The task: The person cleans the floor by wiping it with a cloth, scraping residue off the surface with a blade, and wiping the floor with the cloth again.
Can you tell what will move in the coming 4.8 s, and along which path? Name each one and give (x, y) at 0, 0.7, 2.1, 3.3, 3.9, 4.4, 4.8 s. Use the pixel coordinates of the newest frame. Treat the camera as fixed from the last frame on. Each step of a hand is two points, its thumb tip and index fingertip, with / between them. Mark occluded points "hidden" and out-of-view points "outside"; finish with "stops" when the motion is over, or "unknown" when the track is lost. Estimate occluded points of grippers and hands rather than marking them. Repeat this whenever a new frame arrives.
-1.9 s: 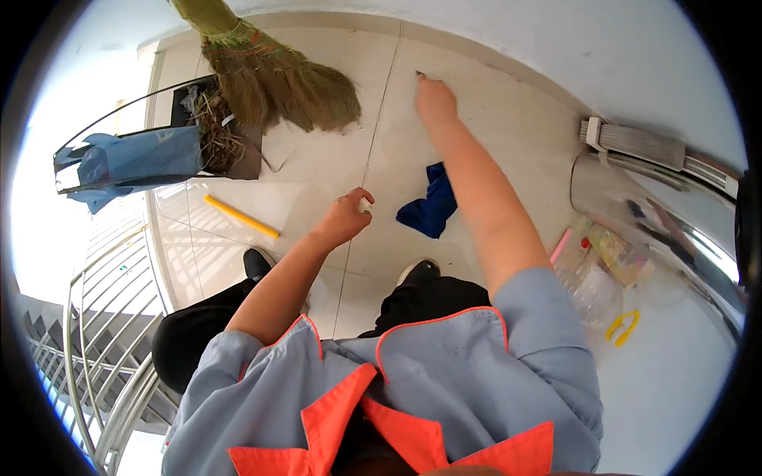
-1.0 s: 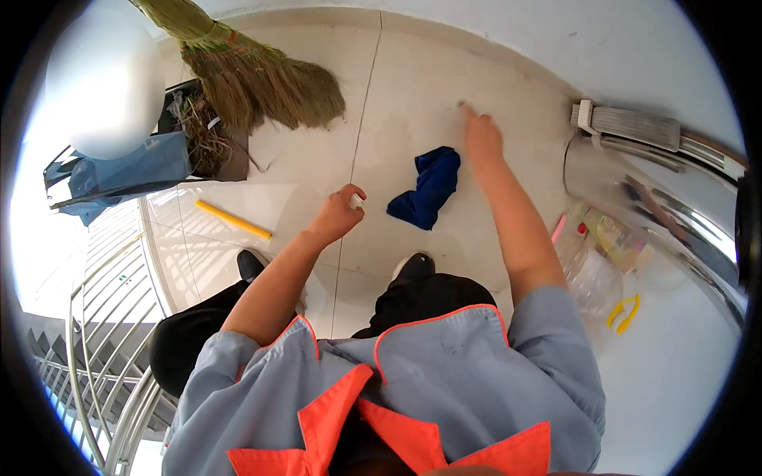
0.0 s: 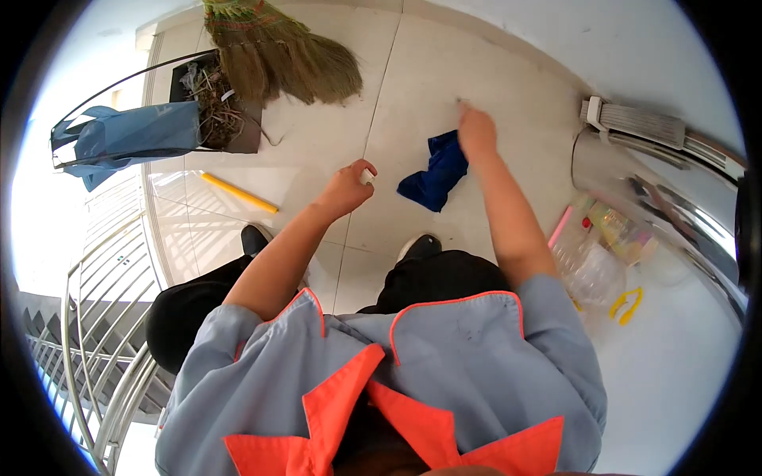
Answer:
scraper blade with white handle: (461, 104) (486, 97) (429, 120) (426, 119) (267, 68) (261, 125) (258, 97)
small white blade cover: (367, 176) (367, 182) (357, 157) (315, 126) (268, 87) (285, 105) hidden
left hand: (370, 188)/(370, 175) (366, 194)/(369, 180) (366, 168)/(364, 159) (331, 141)/(324, 134) (291, 84)/(285, 78) (302, 111)/(287, 92) (296, 113)/(287, 94)
right hand: (464, 111)/(463, 107) (487, 106)/(486, 107) (448, 146)/(434, 124) (442, 121)/(433, 116) (277, 76)/(274, 51) (262, 134)/(257, 109) (221, 101)/(232, 67)

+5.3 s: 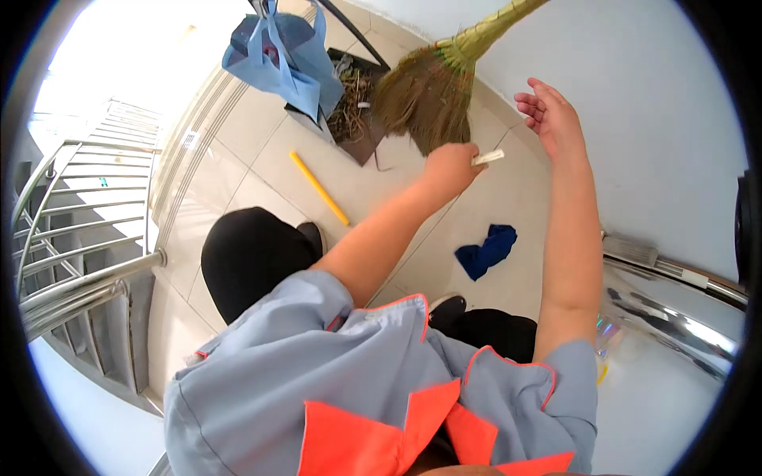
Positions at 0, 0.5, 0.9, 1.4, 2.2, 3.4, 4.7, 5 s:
dark blue cloth: (487, 251) (487, 251) (487, 251) (490, 245) (546, 248) (521, 322) (559, 218) (507, 166)
scraper blade with white handle: (487, 157) (403, 188) (405, 168) (412, 169) (449, 189) (460, 210) (441, 196) (440, 192)
left hand: (485, 166)/(472, 163) (388, 196)/(389, 198) (399, 178)/(394, 177) (408, 177)/(402, 175) (450, 199)/(443, 198) (463, 218)/(456, 217) (444, 202)/(434, 203) (443, 199)/(434, 200)
right hand: (536, 84)/(526, 82) (506, 170)/(508, 170) (537, 87)/(530, 90) (477, 253)/(502, 230) (548, 248)/(561, 241) (527, 320)/(538, 326) (556, 215)/(571, 211) (504, 179)/(502, 157)

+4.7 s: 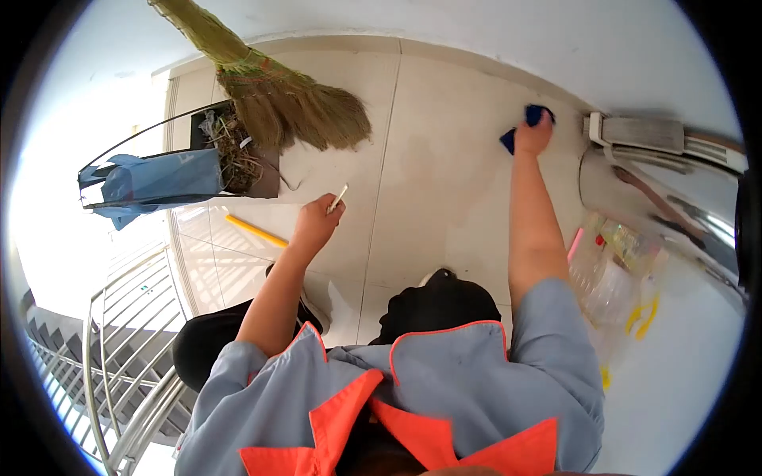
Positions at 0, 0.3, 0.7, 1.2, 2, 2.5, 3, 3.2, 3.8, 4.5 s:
dark blue cloth: (527, 124) (410, 105) (463, 91) (473, 96) (465, 91) (450, 88) (347, 70) (375, 73) (327, 69) (349, 93)
scraper blade with white handle: (338, 198) (333, 195) (340, 198) (349, 199) (352, 201) (342, 217) (337, 234) (332, 233) (340, 232) (340, 232)
left hand: (341, 204)/(337, 207) (338, 202)/(333, 205) (343, 206)/(339, 209) (351, 207)/(346, 210) (358, 208)/(354, 210) (346, 221)/(344, 225) (340, 238)/(339, 243) (335, 239)/(335, 243) (341, 238)/(339, 243) (342, 237)/(341, 241)
right hand: (525, 120)/(542, 105) (423, 119)/(402, 97) (466, 101)/(465, 75) (477, 104)/(479, 82) (472, 95)/(472, 79) (465, 97)/(459, 75) (371, 70)/(356, 58) (397, 77)/(384, 63) (356, 69)/(339, 60) (380, 93)/(356, 89)

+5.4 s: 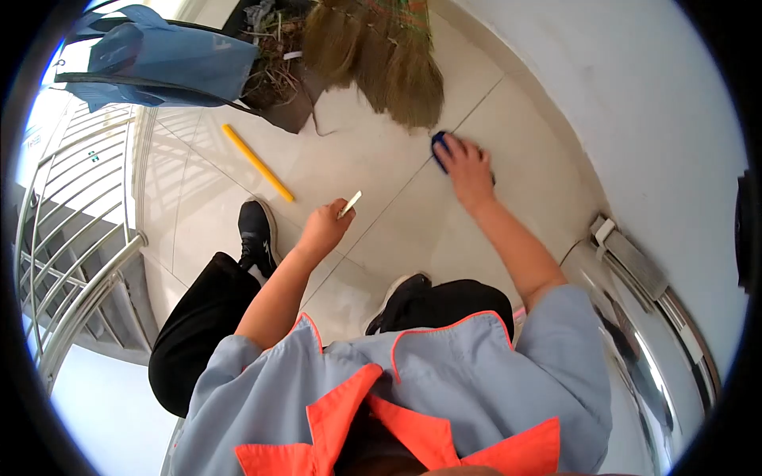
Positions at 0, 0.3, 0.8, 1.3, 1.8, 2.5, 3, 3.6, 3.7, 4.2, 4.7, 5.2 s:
dark blue cloth: (444, 152) (497, 137) (495, 177) (490, 210) (507, 219) (519, 266) (528, 262) (496, 253) (512, 252) (534, 277) (523, 286) (508, 293)
scraper blade with white handle: (350, 203) (351, 208) (353, 202) (366, 197) (373, 200) (385, 200) (397, 207) (403, 204) (405, 204) (391, 207) (408, 211) (403, 205)
left hand: (353, 213)/(347, 213) (353, 217)/(347, 218) (357, 212)/(349, 212) (369, 207)/(362, 207) (377, 213)/(369, 209) (390, 213)/(381, 210) (401, 219)/(393, 216) (406, 217)/(397, 214) (407, 219)/(397, 217) (393, 219)/(385, 215) (409, 224)/(399, 220) (404, 219)/(396, 215)
right hand: (454, 167)/(441, 145) (500, 153)/(497, 131) (500, 191)/(498, 170) (493, 223)/(494, 204) (508, 231)/(512, 214) (512, 277)/(526, 262) (521, 274)/(534, 258) (498, 264)/(509, 247) (509, 267)/(518, 249) (528, 280)/(540, 270) (519, 289)/(535, 283) (503, 299)/(522, 292)

